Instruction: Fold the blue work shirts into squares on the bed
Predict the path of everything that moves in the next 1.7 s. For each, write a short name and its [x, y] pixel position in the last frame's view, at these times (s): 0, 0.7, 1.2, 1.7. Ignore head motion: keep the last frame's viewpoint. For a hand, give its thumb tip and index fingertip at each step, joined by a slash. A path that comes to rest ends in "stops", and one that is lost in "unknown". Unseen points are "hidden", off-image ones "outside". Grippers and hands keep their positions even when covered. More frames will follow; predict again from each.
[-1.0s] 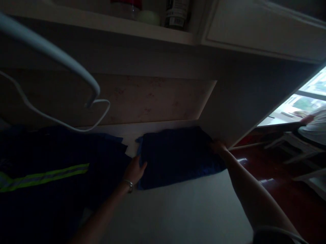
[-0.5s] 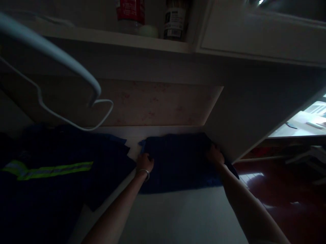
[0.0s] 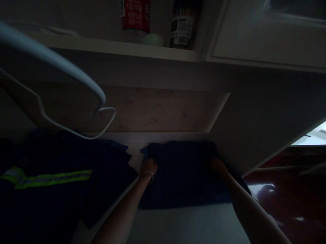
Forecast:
navy work shirt with reflective stripe: [184, 174] [183, 177] [203, 231] [209, 234]
left hand: [157, 164]/[156, 164] [162, 162]/[160, 163] outside [171, 208]/[173, 194]

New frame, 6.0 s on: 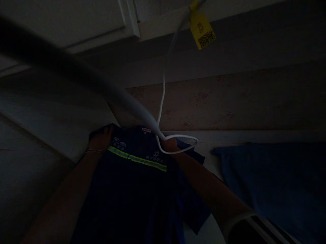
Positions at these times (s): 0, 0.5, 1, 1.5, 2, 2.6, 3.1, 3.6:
navy work shirt with reflective stripe: [130, 200] [131, 202] [141, 200] stops
lighter blue work shirt with reflective stripe: [280, 186] [280, 186] [280, 186] [280, 186] [299, 192] outside outside outside
left hand: [110, 136]/[113, 127] [120, 142]/[124, 134] [144, 186]/[141, 173] [247, 234]/[239, 220] [253, 177]/[247, 176] outside outside outside

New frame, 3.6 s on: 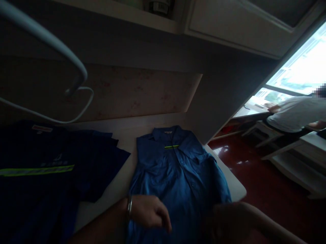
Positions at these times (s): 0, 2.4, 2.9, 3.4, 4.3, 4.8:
lighter blue work shirt with reflective stripe: [179, 186] outside hidden [8, 202] outside outside
right hand: [200, 213]/[200, 216] outside outside [78, 135]/[84, 131] [85, 172]/[82, 160] [106, 154]/[106, 150]

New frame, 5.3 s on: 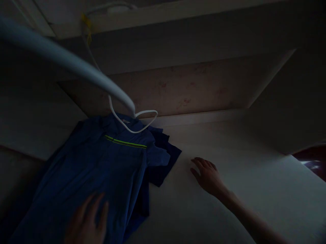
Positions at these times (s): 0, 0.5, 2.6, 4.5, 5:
lighter blue work shirt with reflective stripe: [97, 183] [97, 183] [100, 180] outside [259, 237]
left hand: [118, 205]/[116, 193] [151, 201]/[150, 185] [81, 136]/[84, 135] outside unknown
right hand: [193, 169]/[192, 161] [210, 188]/[206, 177] [141, 135]/[145, 132] unknown

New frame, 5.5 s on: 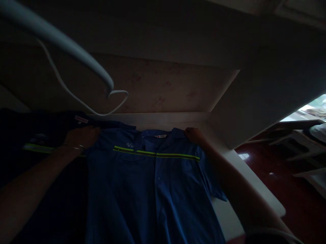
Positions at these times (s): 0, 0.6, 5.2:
lighter blue work shirt with reflective stripe: [155, 193] [154, 186] [161, 193]
left hand: [100, 134]/[99, 136] [135, 140]/[135, 143] [148, 183]/[145, 172]
right hand: [183, 132]/[184, 135] [174, 138]/[173, 139] [203, 146]/[205, 149]

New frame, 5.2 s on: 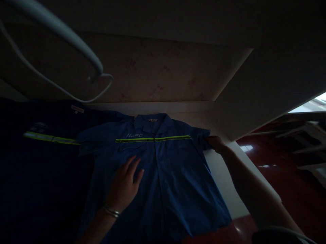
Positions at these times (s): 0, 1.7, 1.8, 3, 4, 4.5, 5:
lighter blue work shirt with reflective stripe: [158, 180] [159, 175] [159, 174] [157, 168] [157, 171] stops
left hand: [141, 171]/[139, 160] [116, 127]/[116, 125] [121, 126]/[121, 124] [112, 130]/[109, 126] [114, 130]/[110, 126] [114, 130]/[111, 126] [104, 132]/[100, 126]
right hand: [202, 137]/[204, 140] [197, 126]/[195, 123] [192, 126]/[191, 122] [215, 136]/[215, 139] [221, 144]/[222, 142] [191, 139]/[190, 134] [208, 130]/[210, 126]

